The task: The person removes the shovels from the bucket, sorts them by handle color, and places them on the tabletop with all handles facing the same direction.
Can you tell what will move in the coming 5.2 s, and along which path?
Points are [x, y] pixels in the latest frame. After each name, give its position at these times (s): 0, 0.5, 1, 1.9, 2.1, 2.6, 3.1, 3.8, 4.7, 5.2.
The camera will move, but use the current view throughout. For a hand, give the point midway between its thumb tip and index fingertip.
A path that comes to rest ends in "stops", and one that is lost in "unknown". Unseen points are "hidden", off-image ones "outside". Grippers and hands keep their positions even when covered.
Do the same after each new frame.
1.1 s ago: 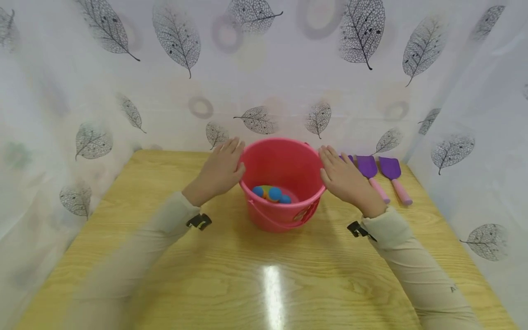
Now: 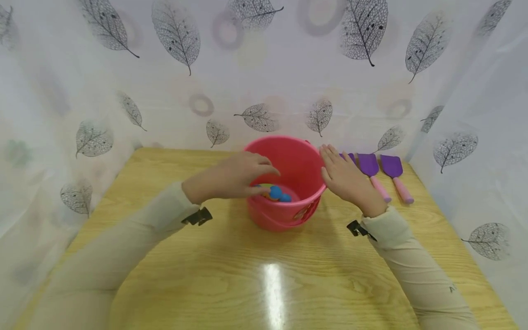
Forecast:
green shovel with yellow handle: [262, 190] [262, 190] [262, 190] [266, 187] [267, 188] [266, 188] [263, 186] [263, 182] [267, 179] [266, 180]
left hand: [274, 188] [268, 189] [266, 191] [267, 189] [270, 191] [269, 189] [262, 186] [256, 173] [261, 173] [261, 171]

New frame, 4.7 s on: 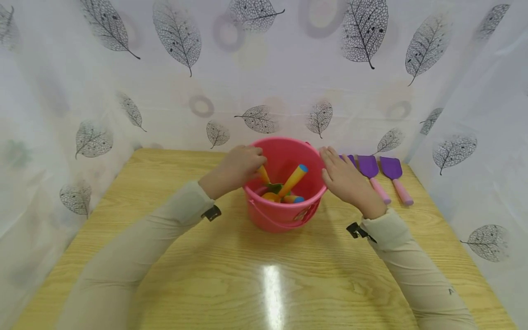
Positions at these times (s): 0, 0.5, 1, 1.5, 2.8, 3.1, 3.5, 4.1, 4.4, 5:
green shovel with yellow handle: [267, 181] [267, 181] [265, 181] [263, 175] [267, 160] [263, 155] [257, 146] [239, 132] [230, 132] [218, 137]
left hand: [262, 174] [261, 172] [263, 173] [261, 167] [253, 163] [248, 160] [242, 155] [223, 145] [214, 145] [203, 146]

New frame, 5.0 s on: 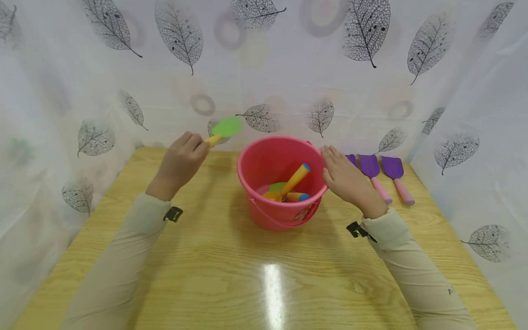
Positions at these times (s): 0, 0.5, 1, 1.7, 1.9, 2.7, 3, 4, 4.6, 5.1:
green shovel with yellow handle: [219, 136] [206, 139] [194, 144] [183, 150] [180, 152] [175, 159] [174, 161] [175, 165] [176, 168] [174, 170]
left hand: [205, 144] [192, 150] [181, 155] [168, 163] [165, 165] [162, 170] [161, 170] [165, 178] [165, 186] [164, 190]

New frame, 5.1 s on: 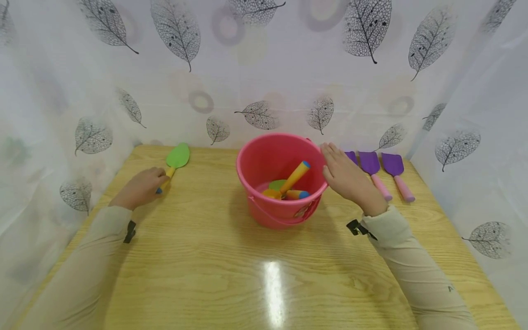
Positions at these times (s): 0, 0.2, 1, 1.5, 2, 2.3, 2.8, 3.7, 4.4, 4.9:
left hand: [163, 187] [164, 187] [171, 181] [184, 171] [201, 161] [211, 153] [237, 145] [280, 145] [302, 149] [304, 164]

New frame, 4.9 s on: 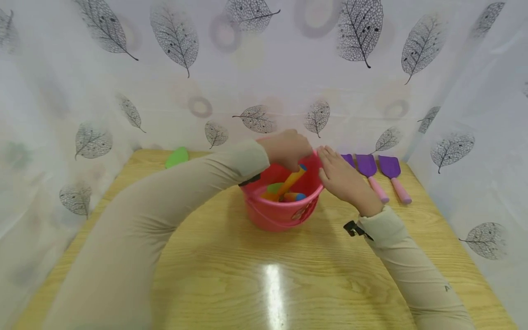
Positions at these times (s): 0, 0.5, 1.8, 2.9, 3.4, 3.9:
yellow shovel with blue tip: [285, 187] [284, 186] [272, 184] [263, 185] [260, 182] [256, 177]
left hand: [301, 166] [299, 170] [285, 172] [265, 179] [259, 176] [257, 167]

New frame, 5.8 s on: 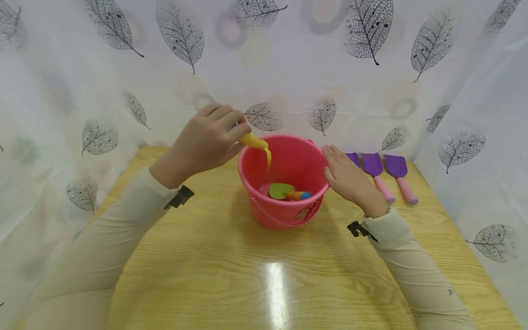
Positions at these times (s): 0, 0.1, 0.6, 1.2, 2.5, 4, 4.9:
yellow shovel with blue tip: [260, 145] [261, 141] [250, 125] [236, 122] [201, 142] [198, 170] [201, 149]
left hand: [247, 134] [245, 131] [230, 117] [212, 114] [196, 133] [188, 156] [182, 152]

